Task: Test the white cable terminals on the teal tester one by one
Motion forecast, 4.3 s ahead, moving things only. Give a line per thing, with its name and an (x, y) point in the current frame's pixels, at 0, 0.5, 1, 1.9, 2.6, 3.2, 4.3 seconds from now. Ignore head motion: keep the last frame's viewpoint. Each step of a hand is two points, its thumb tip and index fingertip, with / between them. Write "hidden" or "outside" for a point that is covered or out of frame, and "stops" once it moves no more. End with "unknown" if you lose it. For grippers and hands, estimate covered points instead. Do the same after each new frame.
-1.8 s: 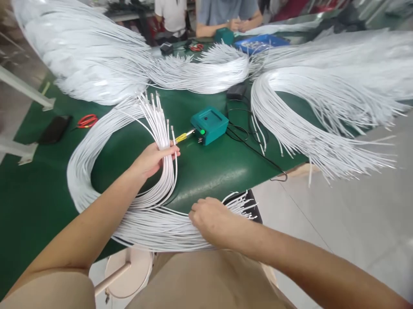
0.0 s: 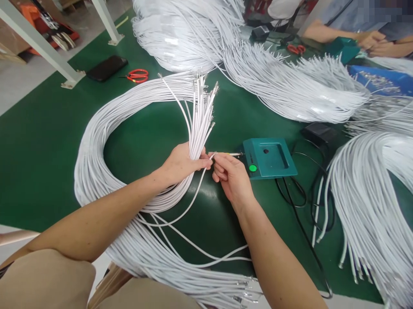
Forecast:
bundle of white cables: (196, 144) (203, 151) (199, 148) (197, 148) (193, 145) (196, 145) (191, 143)
single white cable: (200, 184) (203, 190) (202, 186) (200, 184) (198, 181) (199, 181) (193, 213)
left hand: (212, 162)/(207, 161) (215, 169)/(213, 169) (214, 165)/(214, 153) (211, 165)/(213, 154) (206, 160)/(208, 148) (207, 162)/(207, 151) (209, 156)/(206, 146)
right hand: (215, 154)/(214, 159) (224, 149)/(215, 159) (221, 149)/(217, 160) (217, 159)/(213, 163) (225, 154)/(222, 150) (233, 156)/(227, 159) (194, 198)/(196, 203)

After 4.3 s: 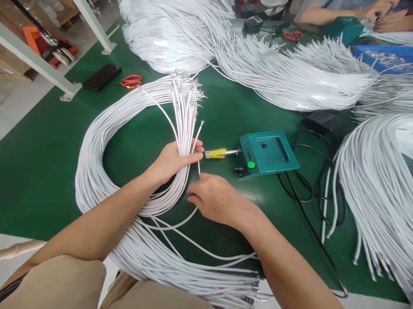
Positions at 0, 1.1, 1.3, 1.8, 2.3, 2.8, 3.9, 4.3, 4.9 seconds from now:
bundle of white cables: (185, 143) (189, 148) (190, 150) (190, 149) (191, 150) (192, 148) (187, 145) (196, 153) (187, 147)
single white cable: (199, 167) (198, 184) (199, 185) (200, 185) (201, 187) (200, 185) (200, 169) hidden hidden
single white cable: hidden hidden hidden hidden hidden hidden hidden (211, 159) (198, 183)
left hand: (204, 155)/(201, 145) (210, 162)/(200, 157) (210, 163)/(201, 159) (210, 163)/(204, 156) (207, 162)/(209, 149) (207, 163)/(204, 150) (204, 159)/(203, 151) (211, 170)/(208, 163) (207, 158)/(199, 155)
right hand: (192, 199)/(195, 204) (211, 151)/(208, 156) (216, 145)/(209, 153) (216, 144)/(209, 153) (212, 155)/(210, 160) (228, 154)/(221, 151) (187, 196)/(196, 200) (215, 154)/(215, 167) (208, 153)/(209, 156)

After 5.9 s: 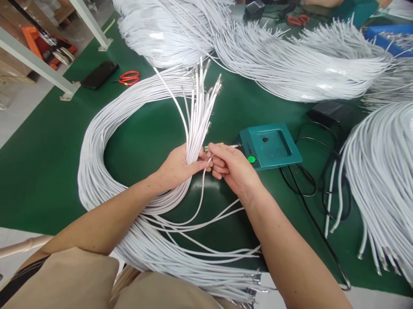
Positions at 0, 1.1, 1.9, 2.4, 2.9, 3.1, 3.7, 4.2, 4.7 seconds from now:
bundle of white cables: (193, 149) (187, 143) (189, 142) (191, 143) (184, 139) (184, 137) (181, 137) (177, 136) (190, 147)
single white cable: (203, 184) (198, 179) (200, 180) (202, 181) (197, 201) (199, 219) hidden hidden hidden
single white cable: hidden hidden hidden hidden hidden hidden (202, 173) (192, 176) (202, 184)
left hand: (210, 163)/(204, 158) (205, 157)/(207, 144) (205, 156)/(204, 144) (206, 156)/(205, 147) (201, 152)/(199, 140) (200, 148)/(200, 141) (200, 145)/(200, 147) (197, 145)/(188, 143) (209, 165)/(197, 158)
right hand: (210, 141)/(211, 157) (209, 145)/(208, 152) (229, 147)/(222, 151) (237, 139)/(237, 130) (190, 178)/(191, 182) (189, 199)/(197, 208) (204, 154)/(209, 161) (192, 172)/(196, 177) (206, 147)/(207, 152)

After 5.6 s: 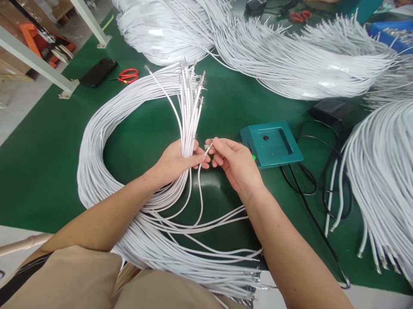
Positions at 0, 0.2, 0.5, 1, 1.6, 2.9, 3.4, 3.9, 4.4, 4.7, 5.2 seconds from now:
single white cable: (199, 182) (200, 180) (203, 183) (203, 183) (201, 182) (203, 183) (200, 181) (206, 187) (214, 189) stops
single white cable: hidden hidden hidden hidden hidden hidden hidden (195, 174) (199, 180) (200, 180) (203, 181)
left hand: (209, 156)/(198, 151) (208, 155)/(201, 146) (210, 159)/(213, 143) (209, 160)/(212, 143) (206, 157)/(205, 140) (206, 160)/(203, 146) (203, 156)/(200, 142) (203, 156)/(201, 146) (211, 166)/(201, 156) (211, 165)/(201, 158) (208, 158)/(196, 152)
right hand: (215, 136)/(209, 146) (211, 140)/(209, 143) (211, 145)/(209, 148) (214, 140)/(212, 146) (216, 143)/(211, 141) (231, 142)/(228, 138) (206, 159)/(206, 157) (203, 169)/(204, 182) (218, 138)/(215, 149) (206, 146)/(211, 151) (208, 146)/(205, 146)

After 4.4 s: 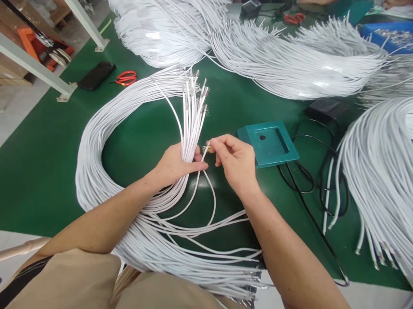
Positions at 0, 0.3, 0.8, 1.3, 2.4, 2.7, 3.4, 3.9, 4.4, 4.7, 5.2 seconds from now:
bundle of white cables: (188, 149) (189, 148) (184, 145) (186, 146) (187, 146) (185, 144) (188, 142) (190, 142) (187, 142) (184, 140) (188, 143)
single white cable: (197, 180) (198, 180) (201, 181) (199, 182) (195, 184) (191, 183) (192, 183) (195, 183) (192, 181) (193, 202) hidden
left hand: (209, 165)/(199, 156) (209, 165)/(199, 158) (205, 158)/(194, 152) (206, 159)/(198, 154) (205, 159)/(206, 144) (204, 156)/(204, 143) (202, 154)/(201, 142) (204, 156)/(202, 145) (202, 156)/(199, 143) (200, 154)/(199, 147) (206, 163)/(200, 154)
right hand: (215, 138)/(212, 149) (203, 146)/(209, 151) (205, 146)/(202, 147) (205, 148)/(205, 151) (204, 150)/(205, 154) (209, 145)/(207, 153) (226, 148)/(219, 147) (227, 148)/(219, 149) (240, 135)/(244, 118) (188, 177)/(193, 181) (201, 163)/(205, 175)

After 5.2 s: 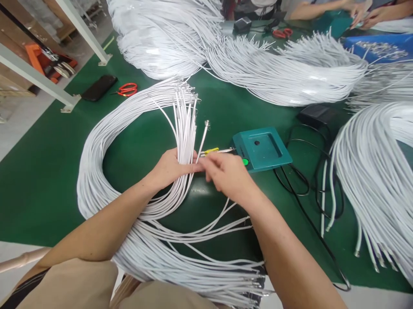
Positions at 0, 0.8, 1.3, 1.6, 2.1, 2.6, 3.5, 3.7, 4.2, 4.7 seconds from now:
single white cable: (199, 154) (199, 184) (197, 186) (196, 187) (196, 186) (197, 187) (199, 187) (200, 187) (196, 186) (190, 225)
left hand: (203, 169)/(198, 160) (203, 163)/(195, 159) (203, 163)/(196, 161) (202, 162)/(194, 159) (201, 162)/(194, 159) (202, 163)/(205, 148) (201, 162)/(199, 150) (203, 162)/(200, 151) (197, 159)/(195, 147) (195, 158)/(195, 149)
right hand: (198, 168)/(202, 180) (206, 148)/(206, 152) (201, 152)/(204, 159) (204, 151)/(201, 148) (201, 152)/(200, 153) (202, 150)/(201, 158) (224, 150)/(218, 157) (222, 150)/(217, 154) (228, 142)/(227, 131) (191, 208)/(203, 216)

